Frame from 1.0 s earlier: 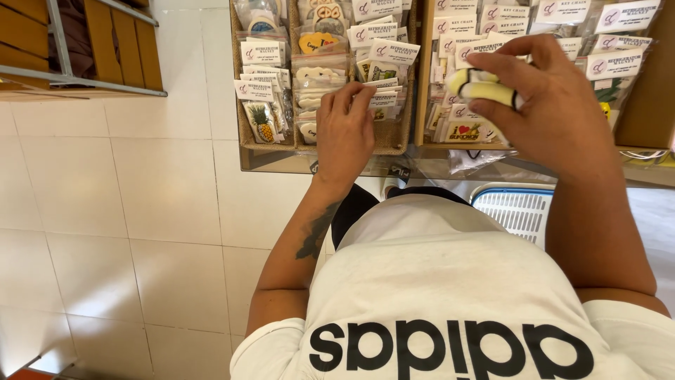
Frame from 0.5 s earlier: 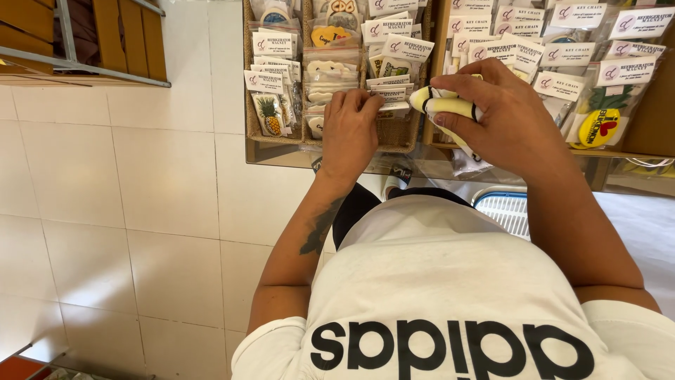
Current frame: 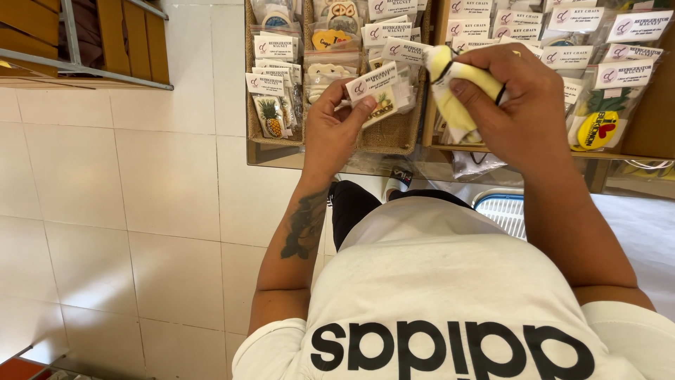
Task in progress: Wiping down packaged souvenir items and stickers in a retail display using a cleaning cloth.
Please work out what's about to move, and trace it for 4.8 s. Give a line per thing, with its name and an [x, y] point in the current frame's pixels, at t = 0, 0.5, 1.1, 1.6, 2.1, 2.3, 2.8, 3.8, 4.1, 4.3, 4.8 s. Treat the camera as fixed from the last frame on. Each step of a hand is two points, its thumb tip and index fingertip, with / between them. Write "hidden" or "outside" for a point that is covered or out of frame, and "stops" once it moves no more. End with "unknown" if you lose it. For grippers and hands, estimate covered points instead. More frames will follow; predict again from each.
yellow cleaning cloth with black trim: [462, 90] [449, 91] [526, 63] [526, 90] [537, 77] [496, 97] [442, 110] [440, 108] [456, 91] [412, 104] [419, 104]
packaged 'I love Bukidnon' magnet: [377, 94] [385, 92] [446, 101] [483, 121] [471, 121] [471, 121] hidden hidden hidden hidden hidden
packaged 'I love Bukidnon' magnet: hidden hidden hidden [396, 100] [396, 100] [396, 100] [396, 100] [393, 104] [375, 90] [372, 98] [381, 106]
left hand: [371, 106]/[367, 85] [378, 112]/[375, 86] [428, 114]/[432, 91] [459, 129]/[476, 93] [443, 115]/[450, 87] [389, 107]/[395, 82] [373, 109]/[378, 90] [375, 115]/[377, 109] [375, 100]/[369, 90] [385, 110]/[381, 87] [398, 118]/[394, 88]
right hand: [455, 82]/[463, 62] [444, 90]/[448, 76] [491, 106]/[497, 65] [509, 122]/[512, 109] [518, 102]/[516, 86] [490, 110]/[473, 76] [447, 120]/[431, 81] [444, 118]/[430, 89] [459, 91]/[459, 66] [418, 117]/[410, 91] [428, 113]/[418, 91]

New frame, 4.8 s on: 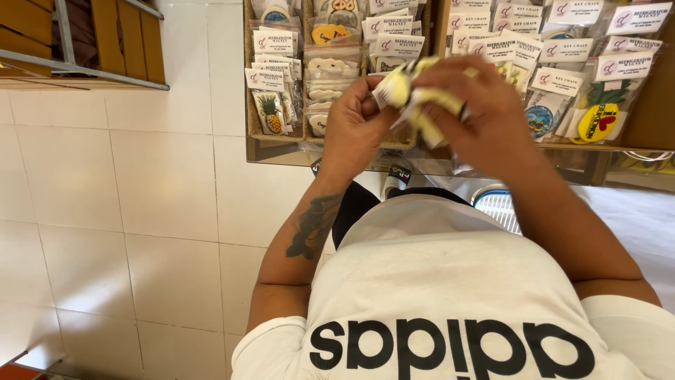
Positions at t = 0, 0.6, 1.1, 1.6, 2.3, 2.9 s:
yellow cleaning cloth with black trim: [422, 97] [512, 77] [512, 72] [464, 83] [460, 84] [451, 79]
packaged 'I love Bukidnon' magnet: [384, 99] [475, 115] [465, 119] [465, 119] hidden hidden
left hand: [400, 112]/[396, 82] [454, 121]/[458, 87] [430, 120]/[439, 102] [374, 99]/[379, 65] [378, 86]/[378, 76] [389, 96]/[382, 70]
right hand: [431, 106]/[422, 84] [504, 110]/[503, 98] [505, 103]/[493, 88] [459, 101]/[454, 59] [461, 86]/[461, 64] [448, 76]/[453, 61]

